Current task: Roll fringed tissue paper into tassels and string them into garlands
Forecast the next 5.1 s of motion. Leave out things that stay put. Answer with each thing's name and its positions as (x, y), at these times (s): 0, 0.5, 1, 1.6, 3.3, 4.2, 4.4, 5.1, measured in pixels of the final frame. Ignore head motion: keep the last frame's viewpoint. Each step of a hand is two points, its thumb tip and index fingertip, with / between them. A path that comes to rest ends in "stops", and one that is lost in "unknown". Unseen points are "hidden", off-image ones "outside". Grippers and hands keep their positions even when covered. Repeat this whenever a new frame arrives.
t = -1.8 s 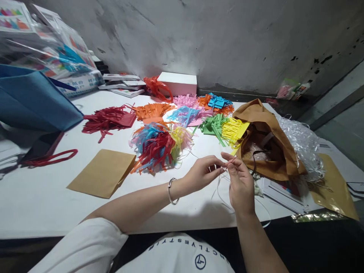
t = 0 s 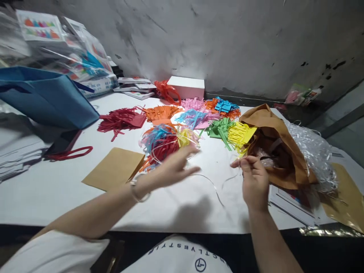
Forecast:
multicolored tissue tassel bunch: (166, 143) (166, 143) (166, 143) (162, 144) (158, 162) (176, 171) (181, 171) (187, 171)
thin white ribbon: (215, 186) (171, 192) (151, 207) (149, 196) (144, 207) (134, 209) (133, 205) (134, 205)
right hand: (244, 160)/(242, 161) (277, 159)/(275, 163) (224, 165)/(223, 167) (204, 155)/(207, 157) (259, 159)/(260, 149) (238, 151)/(238, 150) (246, 160)/(246, 161) (224, 162)/(225, 166)

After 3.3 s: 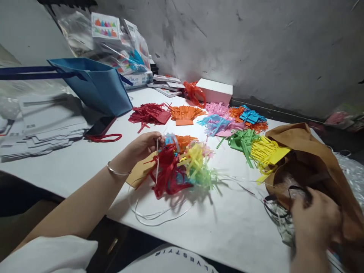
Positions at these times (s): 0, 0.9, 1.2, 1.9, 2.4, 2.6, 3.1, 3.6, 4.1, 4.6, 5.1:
multicolored tissue tassel bunch: (181, 167) (196, 179) (201, 181) (208, 183) (211, 188) (218, 180) (206, 183) (214, 199) (212, 172) (208, 187) (209, 195)
thin white ribbon: (162, 214) (151, 211) (150, 207) (152, 207) (155, 217) (155, 205) (148, 205) (150, 203) (170, 225) (168, 224) (170, 231)
left hand: (162, 136)/(160, 139) (154, 141)/(149, 144) (175, 162)/(172, 164) (192, 158)/(190, 162) (211, 163)/(212, 167) (198, 147)/(196, 153) (186, 154)/(183, 160) (189, 149)/(190, 153) (189, 152)/(193, 156) (195, 150)/(201, 151) (207, 155)/(208, 161)
right hand: (297, 191)/(298, 178) (270, 174)/(267, 171) (275, 185)/(275, 186) (251, 183)/(250, 187) (258, 194)/(254, 190) (272, 195)/(271, 194) (266, 189)/(261, 191) (292, 184)/(281, 184) (273, 187)/(265, 187) (266, 185)/(262, 185) (211, 174)/(212, 174)

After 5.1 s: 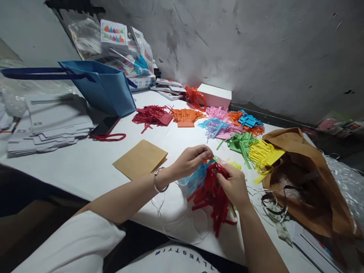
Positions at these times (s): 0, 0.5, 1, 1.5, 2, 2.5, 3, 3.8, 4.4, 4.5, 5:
multicolored tissue tassel bunch: (212, 188) (209, 179) (206, 187) (210, 191) (219, 186) (226, 184) (215, 189) (214, 188) (211, 194) (212, 191) (216, 173)
thin white ribbon: (176, 220) (175, 215) (173, 213) (171, 212) (170, 205) (176, 210) (171, 210) (178, 218) (174, 219) (175, 217) (173, 215)
left hand: (211, 152)/(211, 158) (185, 130)/(185, 135) (182, 131)/(183, 135) (182, 138)/(183, 140) (182, 137)/(183, 138) (177, 127)/(178, 131) (169, 126)/(171, 129) (190, 135)/(185, 140) (205, 169)/(198, 173) (204, 165)/(197, 171) (216, 150)/(215, 160)
right hand: (213, 171)/(213, 171) (233, 169)/(230, 169) (222, 191)/(219, 190) (247, 179)/(241, 177) (261, 180)/(254, 175) (267, 188)/(260, 175) (258, 185)/(258, 188) (253, 171)/(256, 185) (248, 192)/(246, 200) (253, 196)/(249, 205) (239, 157)/(234, 166)

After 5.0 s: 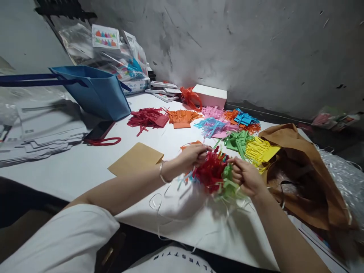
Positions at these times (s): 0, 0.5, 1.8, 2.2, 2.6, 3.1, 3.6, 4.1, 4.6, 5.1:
multicolored tissue tassel bunch: (212, 172) (209, 173) (157, 138) (156, 146) (186, 190) (185, 197) (194, 209) (201, 214) (199, 233) (206, 229)
thin white ribbon: (168, 216) (184, 213) (254, 171) (229, 174) (265, 192) (265, 194) (268, 198) (268, 198) (266, 202) (270, 201)
left hand: (211, 149)/(211, 159) (213, 197)/(212, 199) (157, 112)/(159, 110) (171, 127)/(172, 128) (203, 163)/(202, 168) (206, 178)/(206, 178) (213, 194)/(223, 164) (201, 206)/(211, 166) (208, 226)/(218, 171) (212, 229)/(218, 183)
right hand: (233, 155)/(229, 164) (214, 179)/(213, 189) unknown

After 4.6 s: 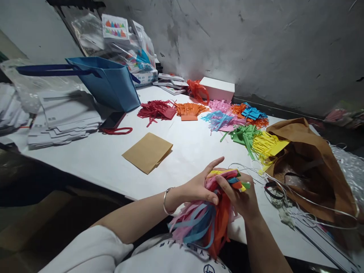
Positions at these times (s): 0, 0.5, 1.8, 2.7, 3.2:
multicolored tissue tassel bunch: (210, 210) (216, 208) (217, 202) (215, 192) (216, 196)
thin white ribbon: (276, 186) (279, 186) (286, 186) (287, 187) (288, 188)
left hand: (219, 204)/(227, 158) (222, 208)/(226, 171) (231, 204)/(232, 188) (222, 193)/(228, 177) (225, 193)/(223, 189)
right hand: (216, 176)/(211, 178) (213, 168)/(211, 174) (218, 165)/(224, 177) (220, 163)/(219, 167) (219, 160)/(218, 166)

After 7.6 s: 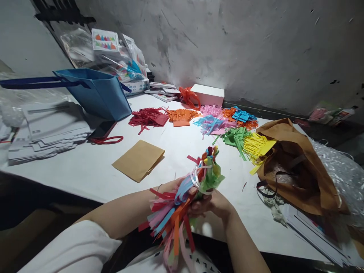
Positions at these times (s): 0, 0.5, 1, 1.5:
multicolored tissue tassel bunch: (185, 199) (188, 211) (207, 208) (207, 216)
thin white ribbon: (197, 179) (201, 190) (211, 189) (206, 195)
right hand: (200, 200)/(191, 189) (217, 198)/(215, 208) (221, 197)/(219, 196) (219, 207)/(212, 202)

